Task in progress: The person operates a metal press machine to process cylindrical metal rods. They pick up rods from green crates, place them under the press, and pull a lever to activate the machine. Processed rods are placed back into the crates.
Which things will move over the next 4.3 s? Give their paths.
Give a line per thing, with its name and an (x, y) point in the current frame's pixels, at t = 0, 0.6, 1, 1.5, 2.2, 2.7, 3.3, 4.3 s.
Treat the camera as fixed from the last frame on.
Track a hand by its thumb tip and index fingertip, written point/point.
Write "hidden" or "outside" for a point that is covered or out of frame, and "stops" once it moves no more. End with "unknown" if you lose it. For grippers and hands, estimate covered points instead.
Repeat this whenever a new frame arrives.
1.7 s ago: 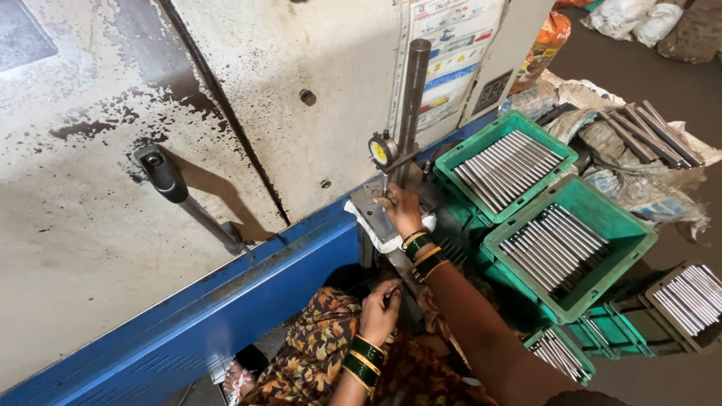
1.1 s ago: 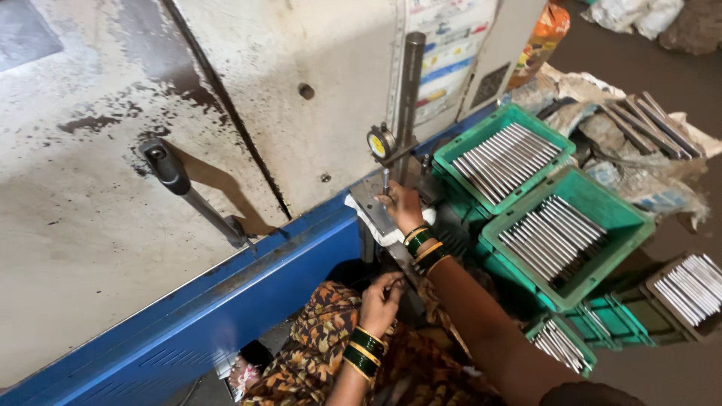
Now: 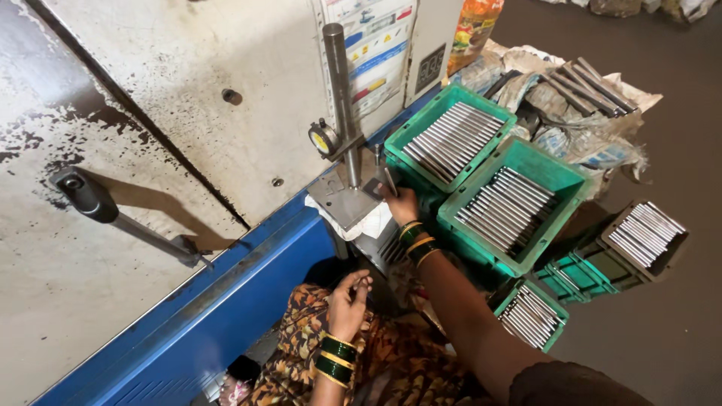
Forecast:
shiny machined metal rod: (391, 183) (360, 240) (349, 248) (345, 262) (342, 265) (348, 262) (358, 241) hidden
dark notched snap gauge: (375, 189) (354, 264) (338, 263) (338, 263) (337, 264) (342, 256) (350, 259) (381, 180)
left hand: (366, 282)/(368, 272) (336, 269)/(338, 265) (325, 266)/(330, 265) (327, 266)/(330, 261) (327, 268)/(330, 260) (333, 262)/(336, 256) (340, 259)/(346, 253) (347, 260)/(352, 252)
right hand: (371, 173)/(377, 190) (351, 256)/(351, 260) (360, 254)/(350, 243) (357, 266)/(351, 257) (352, 264)/(349, 263) (348, 278)/(352, 268) (352, 253)/(349, 257) (367, 177)/(375, 180)

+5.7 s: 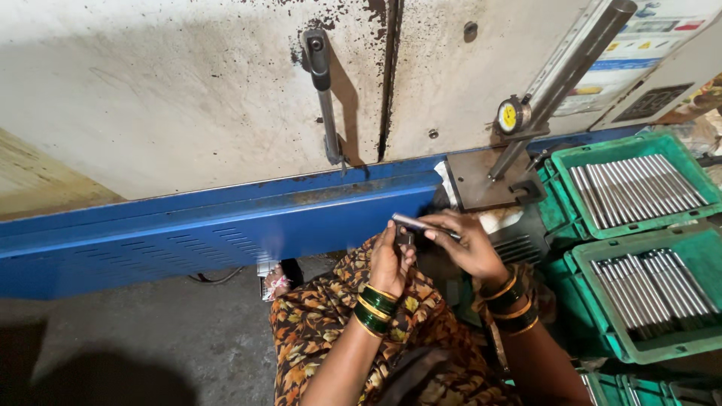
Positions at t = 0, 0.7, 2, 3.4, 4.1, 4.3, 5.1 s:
shiny machined metal rod: (422, 227) (401, 236) (479, 181) (427, 231) (434, 230) (463, 199) (476, 176)
grey slotted snap gauge: (404, 237) (402, 238) (463, 180) (481, 164) stops
left hand: (390, 225)/(401, 229) (392, 222)/(405, 238) (411, 240)/(417, 234) (424, 239)/(428, 223) (424, 224)/(429, 231) (426, 230)/(431, 236) (462, 273)/(467, 271)
right hand: (427, 233)/(425, 223) (421, 242)/(414, 232) (465, 176)/(458, 181) (425, 236)/(417, 211) (448, 234)/(440, 217) (461, 203)/(458, 194) (461, 181)/(475, 177)

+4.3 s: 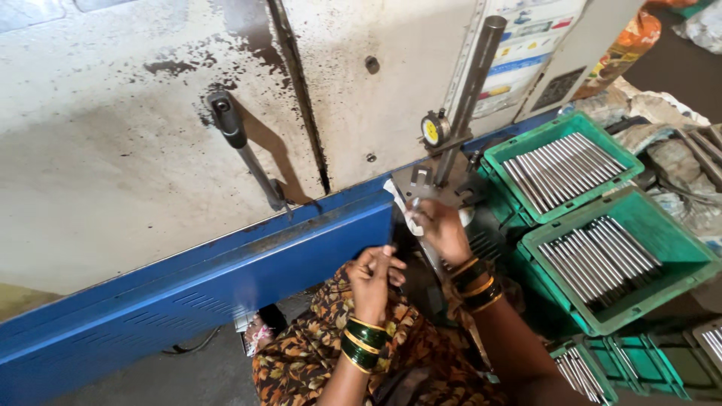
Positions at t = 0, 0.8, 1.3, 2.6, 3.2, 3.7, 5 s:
shiny machined metal rod: (415, 210) (422, 184) (435, 171) (437, 161) (441, 200) (547, 151) hidden
dirty brown rag: (449, 291) (449, 291) (449, 291) (449, 291) (449, 291) (449, 291) (477, 285)
left hand: (387, 249)/(394, 253) (433, 282)/(437, 278) (445, 280)/(449, 279) (441, 277)/(447, 274) (429, 289)/(434, 292) (437, 294)/(441, 302) (429, 291)/(436, 288)
right hand: (414, 214)/(410, 206) (410, 192)/(422, 185) (418, 178)/(427, 173) (420, 166)/(429, 164) (431, 209)/(438, 204) (534, 167)/(548, 161) (470, 312)/(460, 268)

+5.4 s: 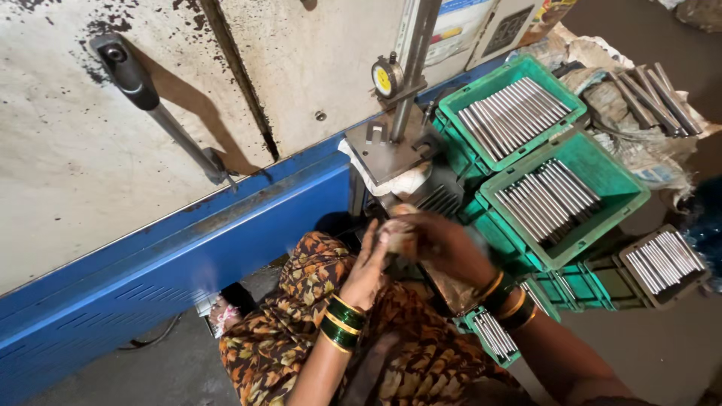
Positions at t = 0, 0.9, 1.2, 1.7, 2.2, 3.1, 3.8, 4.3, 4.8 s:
dirty brown rag: (402, 237) (468, 262) (468, 271) (468, 271) (468, 271) hidden hidden hidden hidden
dark unmachined metal rod: hidden hidden hidden (415, 199) (422, 177) outside (358, 35) (367, 21) (360, 7)
left hand: (382, 240)/(378, 223) (384, 244)/(399, 241) (383, 243)/(397, 242) (375, 239)/(388, 237) (344, 225)/(355, 220) (216, 101)/(218, 111) (221, 115)/(230, 134) (226, 118)/(233, 136) (230, 122)/(233, 135)
right hand: (414, 248)/(402, 218) (447, 271)/(441, 248) (425, 209)/(417, 203) (417, 196)/(402, 191) (416, 192)/(411, 182) outside outside outside outside

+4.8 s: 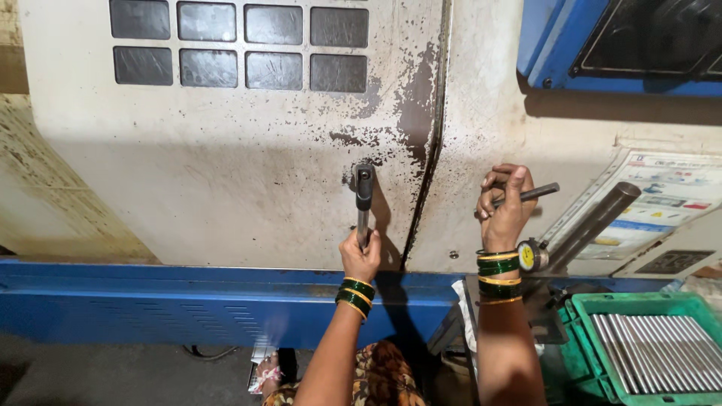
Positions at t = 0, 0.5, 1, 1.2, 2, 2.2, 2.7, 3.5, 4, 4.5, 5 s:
right hand: (526, 170)/(499, 171) (519, 170)/(496, 172) (517, 168)/(498, 172) (515, 168)/(496, 172) stops

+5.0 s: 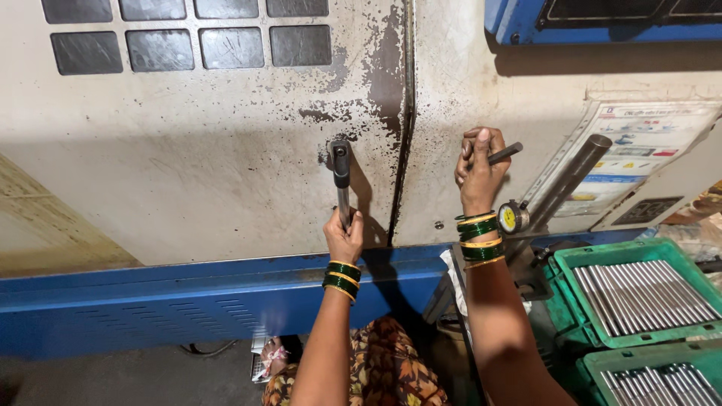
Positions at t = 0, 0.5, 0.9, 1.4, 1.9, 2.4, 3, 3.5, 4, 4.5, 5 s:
dark unmachined metal rod: (495, 157) (496, 158) (496, 158) (496, 157) (495, 158) (493, 156) (492, 157) (499, 160) (504, 167) (496, 170) (485, 180)
right hand: (487, 131)/(469, 138) (487, 132)/(470, 139) (488, 131)/(470, 139) (488, 131)/(471, 138) (486, 131)/(469, 138) (483, 132)/(467, 139) (485, 131)/(467, 138) (494, 130)/(472, 134) (508, 137)/(487, 130) (496, 143)/(479, 136) (479, 149)/(472, 138)

